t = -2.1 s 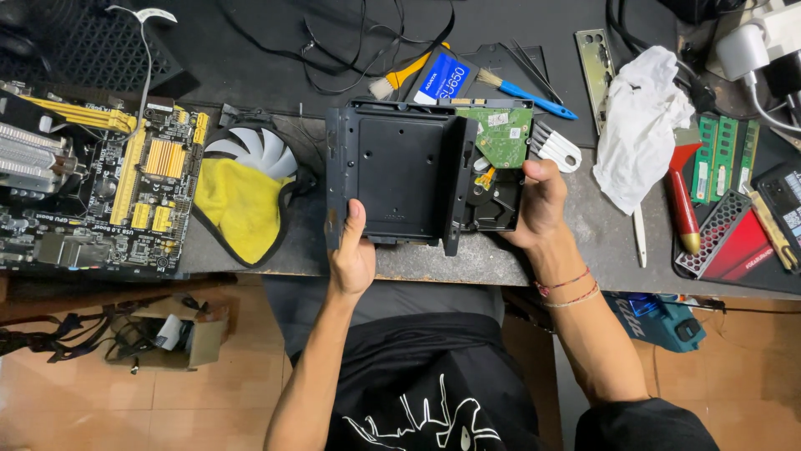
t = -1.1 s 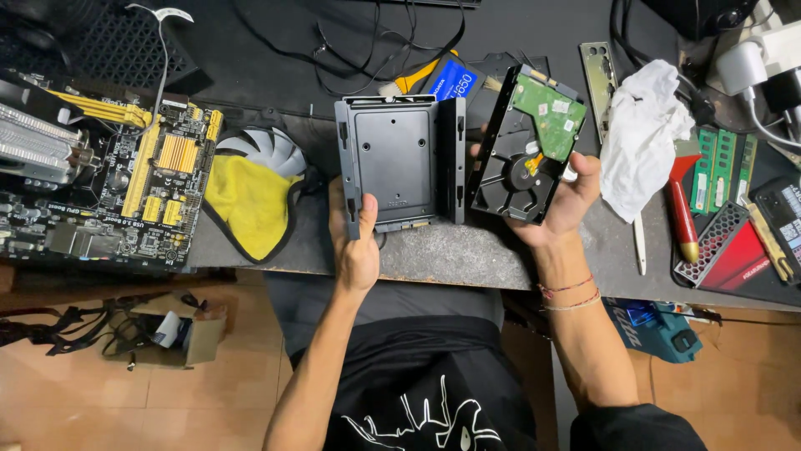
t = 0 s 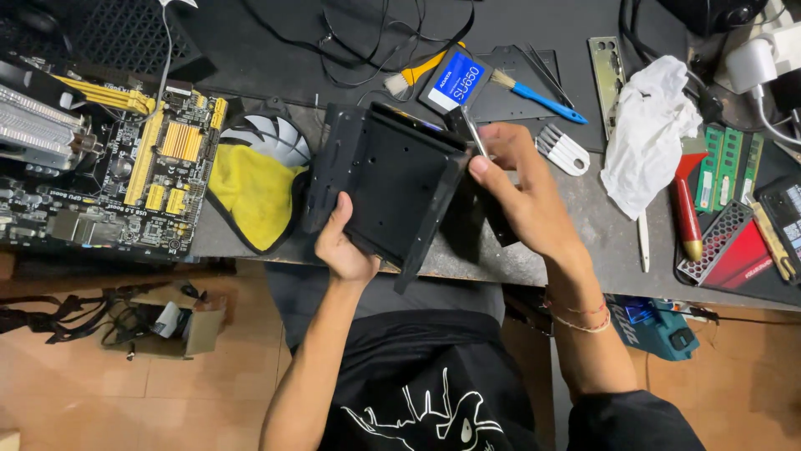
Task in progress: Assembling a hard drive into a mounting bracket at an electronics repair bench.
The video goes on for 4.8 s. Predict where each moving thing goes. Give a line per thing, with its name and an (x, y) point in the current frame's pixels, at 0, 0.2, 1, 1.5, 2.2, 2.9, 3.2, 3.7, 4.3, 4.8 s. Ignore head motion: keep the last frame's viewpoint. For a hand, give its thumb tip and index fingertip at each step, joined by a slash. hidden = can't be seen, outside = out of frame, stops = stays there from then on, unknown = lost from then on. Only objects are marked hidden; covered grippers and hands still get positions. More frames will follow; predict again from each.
black mounting bracket with blue-label hard drive attached: (390, 188) (371, 181) (417, 171) (504, 141) (537, 63) (518, 61) (531, 74) (535, 78) (536, 80) (538, 74)
purple-label 500GB hard drive: (482, 173) (473, 169) (467, 177) stops
left hand: (337, 195)/(342, 172) (325, 186)/(340, 165) (368, 183)/(366, 161) (461, 163)/(456, 126) (485, 45)/outside (462, 22)/(503, 33) (501, 104)/(518, 92) (493, 130)/(492, 122) (491, 137)/(505, 113) (493, 136)/(503, 106)
right hand: (470, 163)/(479, 133) (441, 196)/(473, 151) (447, 211)/(462, 174) (604, 123)/(505, 158) (618, 37)/(564, 33) (578, 91)/(554, 31) (592, 79)/(552, 57) (596, 64)/(550, 51) (591, 53)/(546, 46) (586, 48)/(545, 44)

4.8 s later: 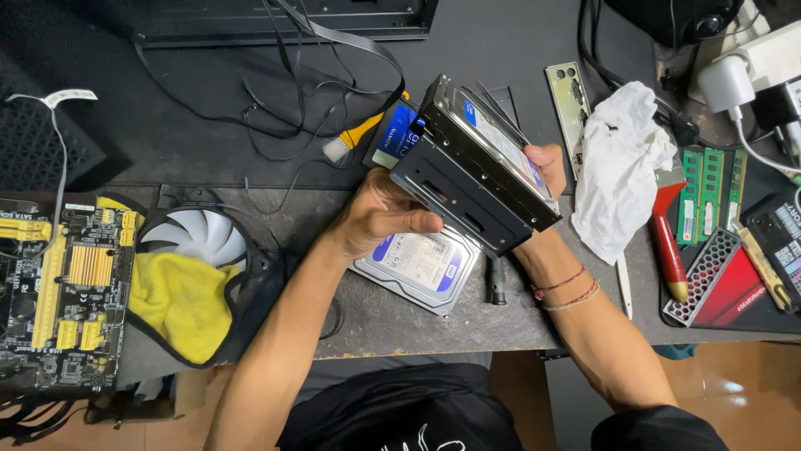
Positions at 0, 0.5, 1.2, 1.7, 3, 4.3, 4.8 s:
black mounting bracket with blue-label hard drive attached: (474, 167) (470, 160) (421, 175) (392, 152) (414, 146) (412, 150) (423, 150)
purple-label 500GB hard drive: (418, 262) (418, 262) (418, 262) (403, 263) (445, 244) (391, 267) (370, 286)
left hand: (438, 225)/(444, 193) (423, 199)/(426, 135) (361, 195)/(356, 79) (307, 146)/(306, 87) (369, 170)/(324, 99) (381, 199)/(405, 150) (371, 210)/(402, 178)
right hand: (519, 150)/(472, 148) (532, 146)/(487, 131) (522, 150)/(467, 131) (412, 325)/(414, 240) (508, 283)/(431, 236) (412, 305)/(459, 278) (389, 305)/(471, 267)

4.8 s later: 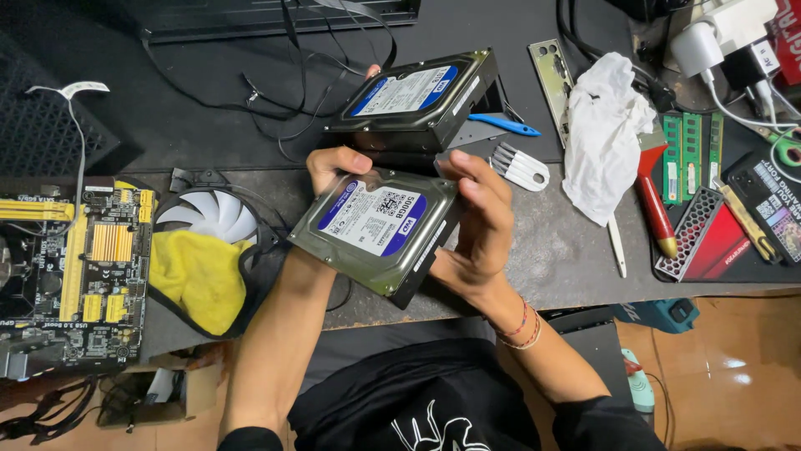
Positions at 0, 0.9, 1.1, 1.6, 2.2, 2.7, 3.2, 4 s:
black mounting bracket with blue-label hard drive attached: (417, 106) (406, 104) (399, 103) (386, 102) (397, 127) (394, 134) (393, 124) (441, 136)
purple-label 500GB hard drive: (376, 225) (418, 237) (435, 267) (422, 233) (424, 223) (421, 210) stops
left hand: (372, 165)/(399, 136) (366, 149)/(394, 117) (364, 148)/(391, 112) (346, 146)/(370, 99) (345, 153)/(369, 88) (334, 157)/(369, 81) (332, 152)/(368, 81) (403, 190)/(373, 52)
right hand: (394, 235)/(466, 186) (478, 222)/(488, 225) (495, 257)/(485, 229) (443, 242)/(468, 230) (455, 229)/(464, 217) (478, 223)/(439, 203) (478, 214)/(420, 195) (526, 140)/(476, 154)

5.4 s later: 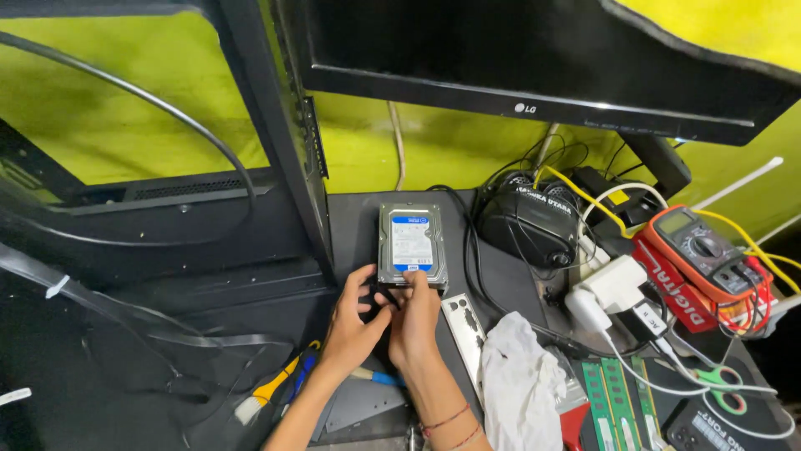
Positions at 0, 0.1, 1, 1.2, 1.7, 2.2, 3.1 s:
black mounting bracket with blue-label hard drive attached: (412, 247) (412, 246) (413, 248) (396, 266) stops
black-handled screwdriver: outside outside outside outside outside outside (480, 382)
left hand: (388, 311)/(375, 268) (386, 307)/(375, 267) (380, 305)/(378, 270) (363, 322)/(367, 289) outside/(275, 438) outside (399, 411)/(416, 389)
right hand: (404, 274)/(402, 279) (406, 274)/(399, 278) (386, 280)/(384, 288) (385, 289)/(372, 291) outside outside (465, 440)/(456, 396)

